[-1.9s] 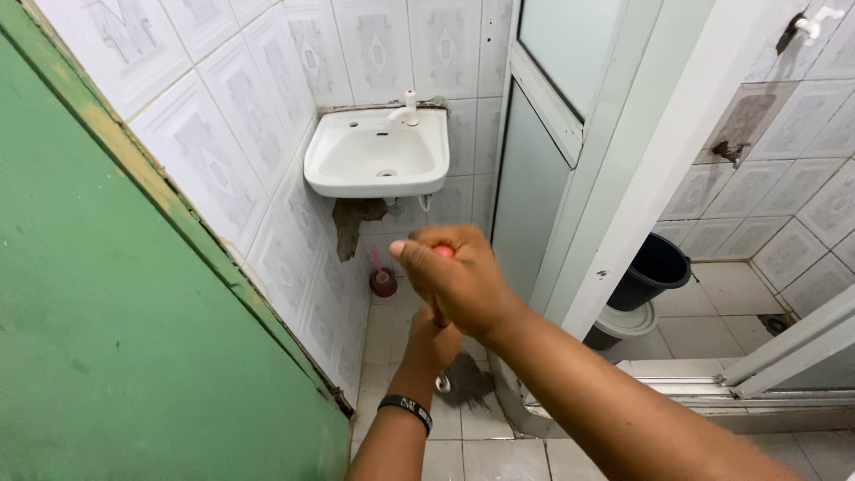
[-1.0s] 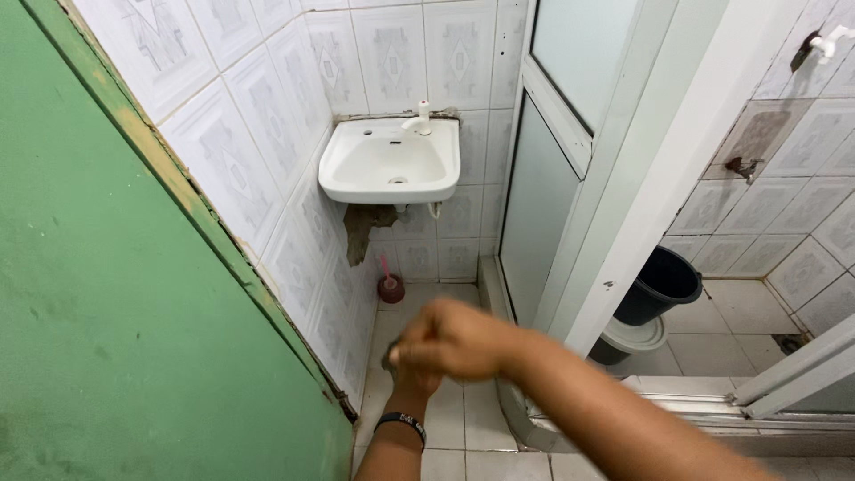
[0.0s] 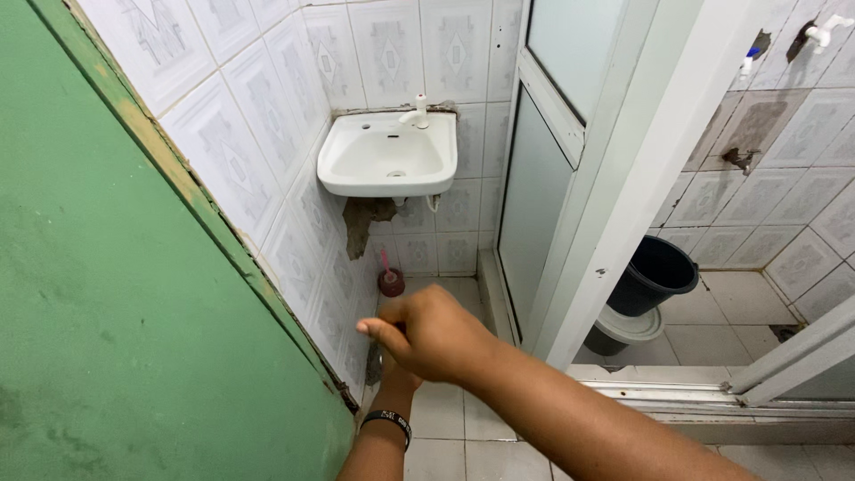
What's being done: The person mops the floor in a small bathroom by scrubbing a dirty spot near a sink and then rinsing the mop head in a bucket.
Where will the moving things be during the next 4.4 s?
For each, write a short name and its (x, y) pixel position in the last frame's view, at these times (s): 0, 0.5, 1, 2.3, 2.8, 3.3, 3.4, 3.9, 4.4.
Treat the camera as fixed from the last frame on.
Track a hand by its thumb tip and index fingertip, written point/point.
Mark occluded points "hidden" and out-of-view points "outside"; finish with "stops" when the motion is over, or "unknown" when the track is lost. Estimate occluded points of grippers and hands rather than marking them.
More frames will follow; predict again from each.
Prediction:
grey string mop with red-tipped handle: (385, 358) (420, 368) (431, 364) (434, 361) (458, 354) (454, 318) (466, 304) stops
left hand: (405, 307)/(427, 302) (451, 321)/(446, 347) (474, 321)/(468, 337) (498, 328)/(474, 298) (516, 330)/(509, 308) (468, 345)/(454, 328) (446, 333)/(434, 328) (406, 303)/(404, 308) (400, 297)/(401, 304)
right hand: (355, 328)/(384, 340) (389, 302)/(421, 318) (418, 265)/(445, 293) (409, 297)/(443, 311) (443, 300)/(453, 319) (461, 320)/(468, 335) (484, 300)/(508, 326) (461, 324)/(494, 344) (458, 325)/(492, 347)

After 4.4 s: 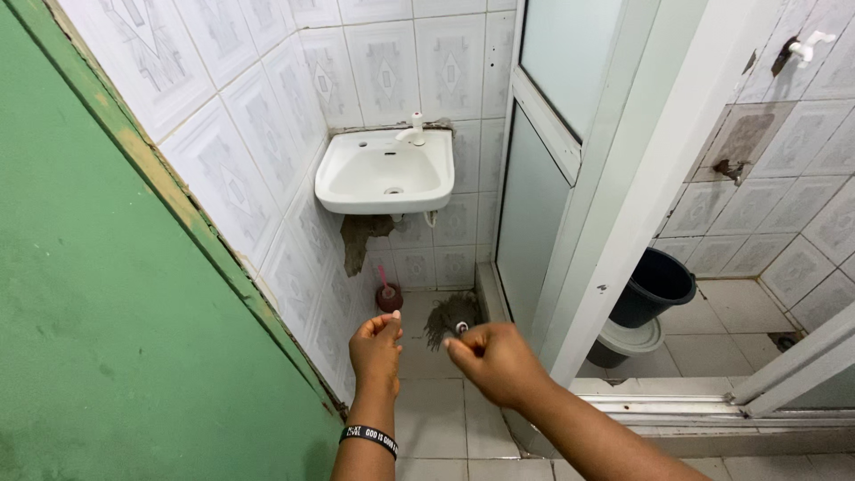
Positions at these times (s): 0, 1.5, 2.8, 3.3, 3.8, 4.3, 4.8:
grey string mop with red-tipped handle: (462, 329) (456, 399) (426, 370) (465, 385) (464, 369) (464, 379) (465, 385)
left hand: (398, 316)/(398, 322) (475, 357)/(471, 367) (468, 338)/(467, 355) (504, 342)/(495, 372) (507, 340)/(490, 364) (496, 339)/(489, 367) (514, 340)/(504, 365)
right hand: (455, 344)/(490, 366) (417, 310)/(447, 359) (423, 308)/(453, 341) (451, 285)/(486, 326) (450, 267)/(475, 301) (457, 305)/(476, 317) (468, 270)/(478, 283)

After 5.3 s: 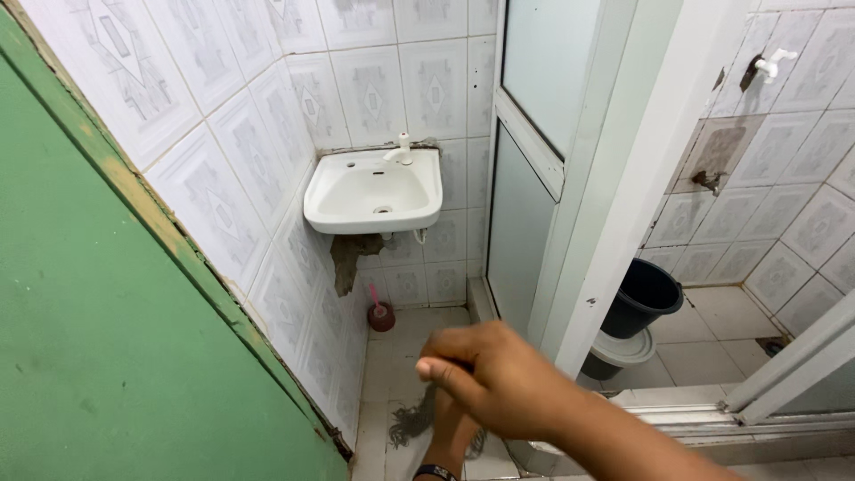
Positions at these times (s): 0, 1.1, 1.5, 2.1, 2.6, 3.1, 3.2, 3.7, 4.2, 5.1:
grey string mop with red-tipped handle: (438, 414) (428, 399) (473, 425) (461, 374) (452, 389) (430, 395) (425, 387) (398, 380) (414, 382) (448, 350)
left hand: (490, 365)/(484, 363) (479, 367)/(470, 391) (529, 386)/(522, 393) (512, 347)/(508, 371) (494, 345)/(483, 375) (488, 353)/(476, 381) (477, 360)/(466, 386) (439, 416)/(417, 392) (370, 370)/(374, 376) (346, 391)/(348, 394)
right hand: (420, 364)/(436, 378) (467, 338)/(468, 347) (541, 238)/(547, 269) (473, 305)/(486, 323) (473, 303)/(461, 316) (524, 327)/(509, 341) (510, 363)/(504, 372) (424, 450)/(454, 449) (385, 444)/(400, 444) (420, 391)/(429, 394)

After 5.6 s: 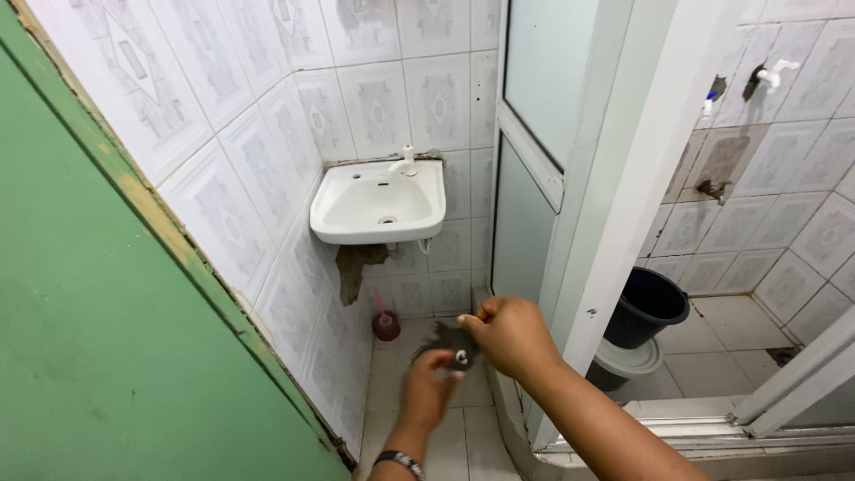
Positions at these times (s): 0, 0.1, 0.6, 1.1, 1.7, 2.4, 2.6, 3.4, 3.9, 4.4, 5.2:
grey string mop with red-tipped handle: (465, 350) (473, 367) (458, 381) (487, 406) (392, 373) (470, 405) (409, 407) (437, 419) (429, 395) (519, 396) (464, 379)
left hand: (459, 373)/(451, 356) (495, 381)/(483, 353) (515, 373)/(502, 370) (513, 378)/(502, 406) (429, 393)/(424, 389) (490, 381)/(488, 409) (442, 374)/(437, 398) (488, 403)/(469, 408) (474, 373)/(463, 373) (547, 383)/(527, 417) (509, 360)/(500, 376)
right hand: (461, 317)/(487, 340) (455, 319)/(481, 339) (424, 318)/(457, 354) (410, 287)/(443, 319) (423, 416)/(442, 420) (510, 250)/(517, 273) (437, 300)/(451, 322) (430, 336)/(426, 361) (428, 323)/(446, 358) (505, 244)/(510, 287) (480, 315)/(497, 349)

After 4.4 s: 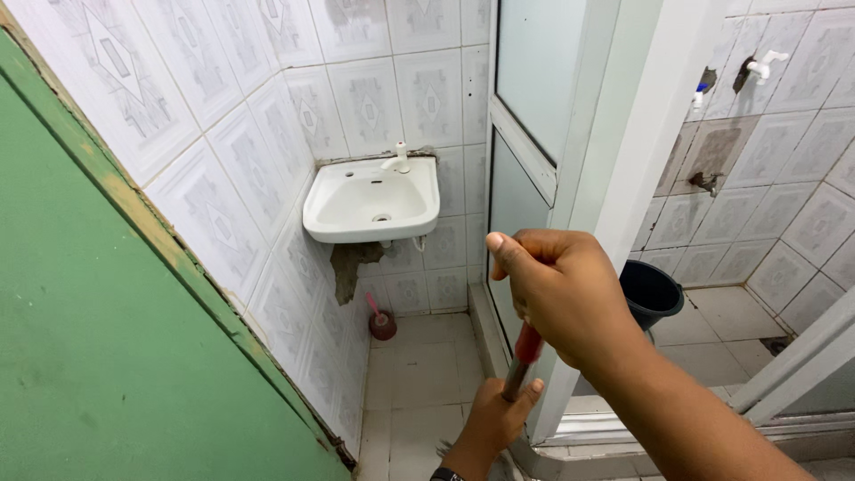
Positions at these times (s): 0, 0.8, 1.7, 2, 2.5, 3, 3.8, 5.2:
grey string mop with red-tipped handle: (509, 394) (455, 378) (395, 395) (410, 394) (418, 415) (389, 398) (414, 362) (458, 361)
left hand: (538, 379)/(519, 414) (500, 357)/(492, 373) (445, 410)/(431, 407) (466, 365)/(459, 389) (455, 361)/(461, 394) (433, 372)/(429, 393) (412, 381)/(420, 369) (356, 314)/(373, 322)
right hand: (490, 241)/(496, 285) (468, 313)/(485, 347) (464, 429)/(453, 436) (499, 328)/(486, 336) (473, 296)/(482, 324) (407, 346)/(425, 363) (381, 396)/(394, 404) (456, 401)/(490, 416)

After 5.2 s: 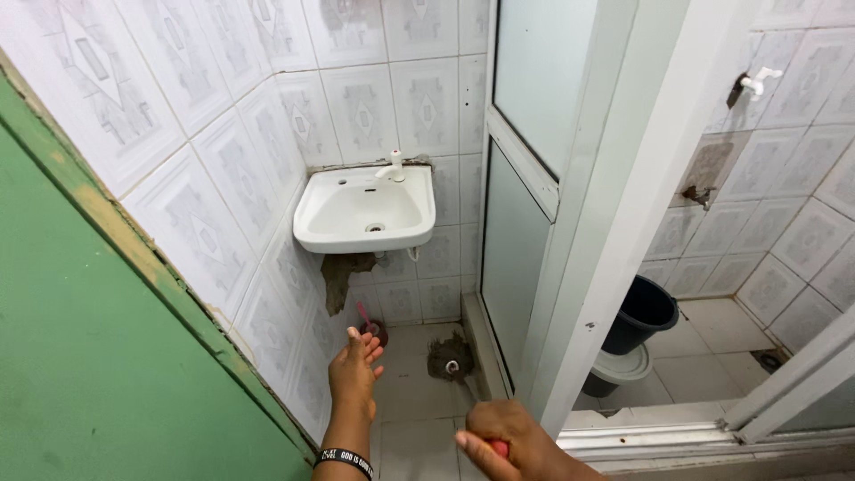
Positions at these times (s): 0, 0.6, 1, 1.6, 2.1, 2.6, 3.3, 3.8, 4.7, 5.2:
grey string mop with red-tipped handle: (464, 385) (466, 376) (490, 344) (502, 399) (449, 397) (461, 401) (428, 417) (380, 421) (445, 427) (489, 419)
left hand: (353, 328)/(371, 336) (362, 336)/(377, 343) (476, 343)/(463, 326) (528, 365)/(508, 393) (491, 365)/(486, 354) (467, 370)/(467, 395) (469, 363)/(458, 395) (411, 377)/(411, 404) (485, 385)/(474, 381) (531, 388)/(499, 412)
right hand: (462, 428)/(497, 444) (468, 386)/(497, 413) (505, 293)/(526, 332) (475, 252)/(475, 290) (443, 333)/(444, 346) (450, 296)/(435, 297) (425, 290)/(434, 291) (376, 366)/(397, 381) (436, 350)/(447, 372) (469, 264)/(486, 306)

